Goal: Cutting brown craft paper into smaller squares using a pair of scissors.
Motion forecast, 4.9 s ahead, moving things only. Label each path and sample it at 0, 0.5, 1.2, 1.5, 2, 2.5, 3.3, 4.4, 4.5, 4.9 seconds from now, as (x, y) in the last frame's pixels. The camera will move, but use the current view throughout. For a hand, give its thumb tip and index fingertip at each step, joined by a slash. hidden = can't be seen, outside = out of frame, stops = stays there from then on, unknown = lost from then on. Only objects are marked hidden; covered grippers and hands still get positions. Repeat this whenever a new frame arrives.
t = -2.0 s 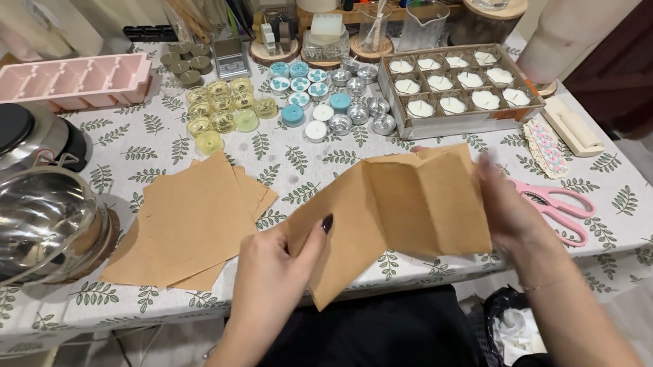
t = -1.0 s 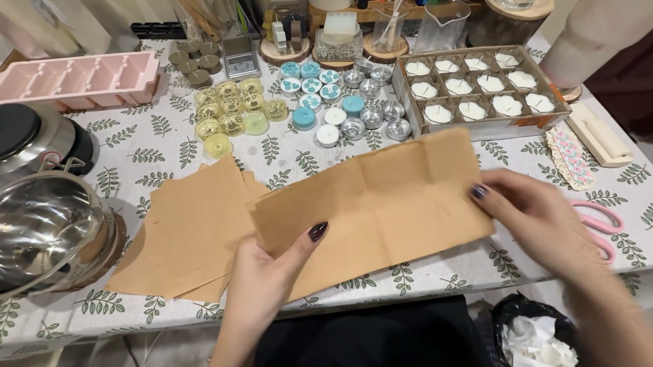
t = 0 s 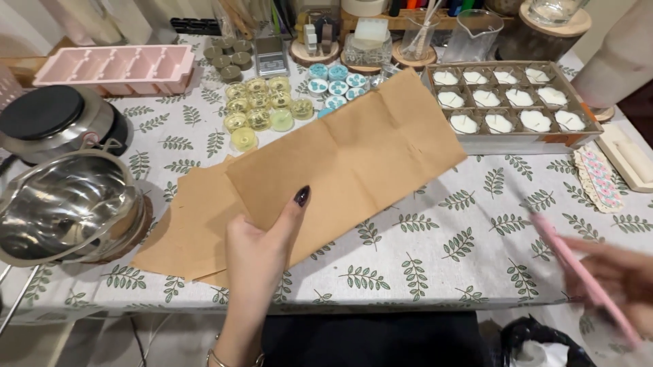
pink-handled scissors: (566, 260) (434, 280) (415, 277) (413, 277) (408, 278) (411, 281) (412, 280) (417, 282) stops
brown craft paper sheet: (349, 168) (335, 159) (344, 172) (342, 171) (345, 169) (345, 175) (364, 192) (372, 193) (372, 195) (376, 198)
left hand: (302, 199)/(303, 201) (287, 201)/(290, 201) (290, 219)/(298, 218) (288, 217)/(295, 215) (290, 217)/(297, 217) (292, 219)/(296, 213) (309, 228)/(314, 224) (317, 232)/(321, 225) (318, 233)/(322, 225) (320, 237)/(326, 233)
right hand: (636, 305)/(593, 252) (441, 311)/(426, 301) (428, 304)/(412, 294) (428, 296)/(410, 297) (426, 297)/(406, 295) (429, 300)/(406, 295) (421, 305)/(404, 296) (426, 297)/(413, 302) (424, 299)/(411, 303) (430, 297)/(407, 297)

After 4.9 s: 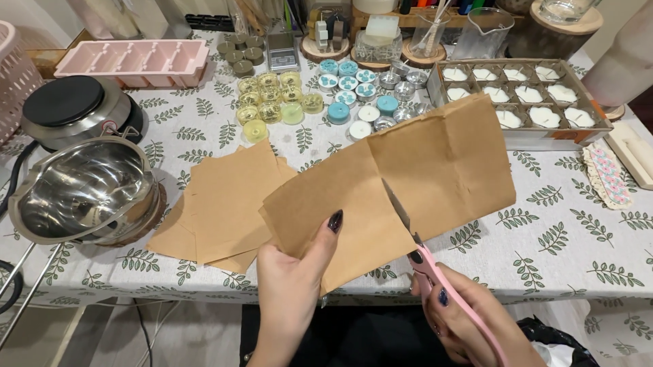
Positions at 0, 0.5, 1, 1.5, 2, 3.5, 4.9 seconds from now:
pink-handled scissors: (428, 270) (436, 266) (433, 266) (431, 283) (427, 278) (446, 259) (466, 255)
brown craft paper sheet: (388, 189) (395, 194) (395, 198) (398, 194) (391, 189) (379, 225) (383, 239)
left hand: (333, 225)/(338, 222) (339, 228)/(342, 225) (337, 228)/(342, 224) (334, 225)/(339, 218) (333, 224)/(338, 221) (359, 237)/(365, 230) (361, 247)/(397, 198)
right hand: (439, 287)/(415, 289) (444, 287)/(415, 287) (437, 289)/(412, 290) (438, 312)/(417, 303) (436, 294)/(415, 296) (445, 270)/(432, 287) (478, 289)/(466, 270)

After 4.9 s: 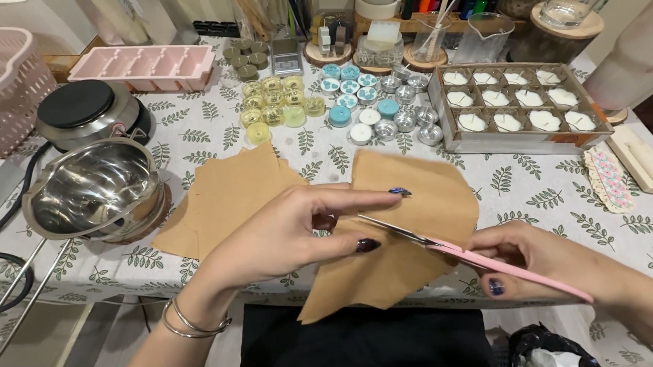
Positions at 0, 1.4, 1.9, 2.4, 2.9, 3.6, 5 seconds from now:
pink-handled scissors: (464, 255) (451, 258) (447, 254) (512, 237) (511, 223) (489, 221) (489, 221)
brown craft paper sheet: (383, 236) (390, 265) (388, 267) (345, 290) (340, 242) (342, 230) (381, 193)
left hand: (361, 244)/(396, 197) (362, 255)/(402, 206) (362, 249)/(403, 201) (336, 246)/(368, 213) (309, 206)/(311, 188) (318, 197)/(315, 175) (322, 215)/(323, 234)
right hand: (477, 289)/(466, 271) (462, 298)/(460, 285) (462, 287)/(461, 276) (518, 255)/(507, 236) (507, 239)/(495, 199) (359, 284)/(347, 214) (500, 200)/(490, 184)

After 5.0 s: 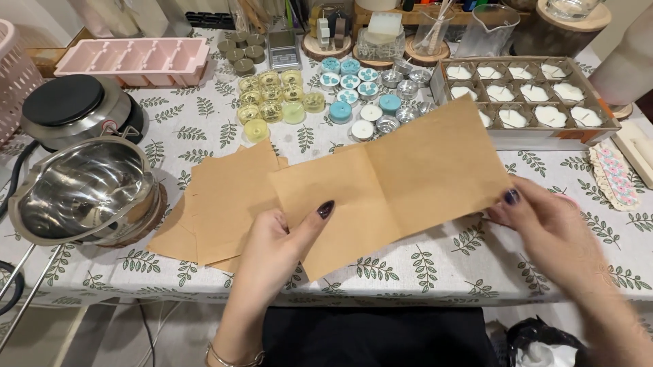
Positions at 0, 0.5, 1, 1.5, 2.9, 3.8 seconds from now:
pink-handled scissors: (495, 216) (522, 225) (511, 247) (421, 255) (408, 255) (419, 245)
brown craft paper sheet: (386, 189) (356, 190) (326, 162) (334, 158) (319, 197) (336, 215)
left hand: (325, 212)/(326, 231) (307, 205)/(296, 234) (280, 189)/(283, 214) (283, 196)/(288, 212) (293, 215)/(299, 236) (315, 228)/(320, 241)
right hand: (507, 195)/(496, 179) (559, 253)/(546, 208) (527, 284)/(508, 247) (454, 284)/(429, 268) (419, 279)/(407, 279) (422, 274)/(403, 268)

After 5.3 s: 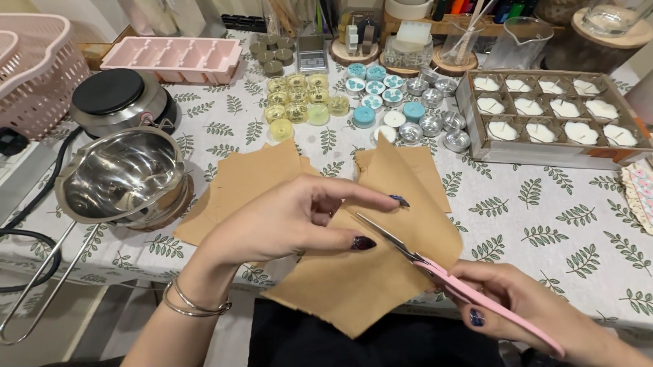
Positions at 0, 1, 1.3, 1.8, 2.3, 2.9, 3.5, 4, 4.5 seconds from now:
pink-handled scissors: (444, 277) (434, 275) (432, 274) (430, 277) (425, 274) (508, 258) (487, 245) (513, 234) (502, 240)
brown craft paper sheet: (362, 255) (365, 272) (370, 278) (371, 277) (371, 286) (301, 298) (278, 203) stops
creased brown craft paper piece: (413, 171) (413, 171) (413, 171) (413, 171) (413, 171) (413, 171) (413, 171) (413, 171) (422, 185)
left hand: (355, 244)/(394, 205) (361, 252)/(398, 213) (370, 256)/(405, 218) (372, 260)/(410, 218) (374, 261)/(414, 216) (291, 262)/(316, 196) (237, 184)/(237, 142) (358, 181)/(338, 179) (358, 159)/(346, 178)
right hand: (461, 314)/(440, 288) (451, 315)/(444, 299) (448, 307)/(431, 290) (447, 310)/(445, 302) (447, 309)/(448, 307) (516, 306)/(505, 260) (500, 278)/(495, 244) (508, 267)/(521, 237) (508, 263)/(519, 234)

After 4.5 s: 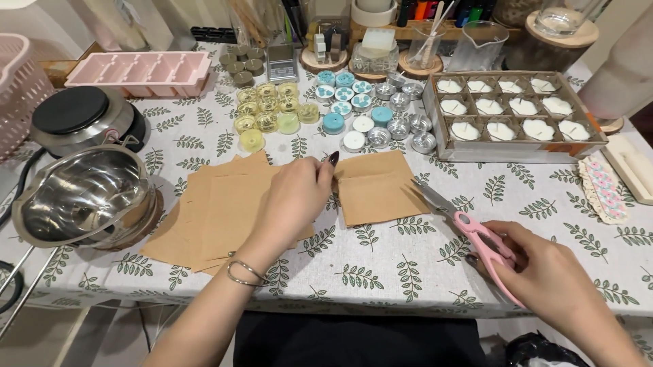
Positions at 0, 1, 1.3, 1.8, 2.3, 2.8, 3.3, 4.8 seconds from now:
pink-handled scissors: (474, 234) (445, 203) (450, 198) (492, 179) (473, 173) (491, 272) (477, 272) (467, 280)
creased brown craft paper piece: (381, 188) (386, 196) (394, 202) (413, 216) (388, 215) (329, 206) (349, 214) (368, 230)
left hand: (330, 165)/(321, 183) (380, 159)/(381, 170) (380, 160)/(391, 170) (407, 240)/(415, 195) (375, 236)/(398, 191) (326, 215)/(348, 159) (339, 234)/(366, 182) (354, 249)/(389, 198)
right hand: (481, 256)/(490, 228) (418, 219)/(442, 179) (438, 197)/(454, 171) (455, 195)/(451, 176) (458, 197)/(452, 189) (491, 308)/(473, 266) (486, 311)/(466, 275) (467, 314)/(461, 294)

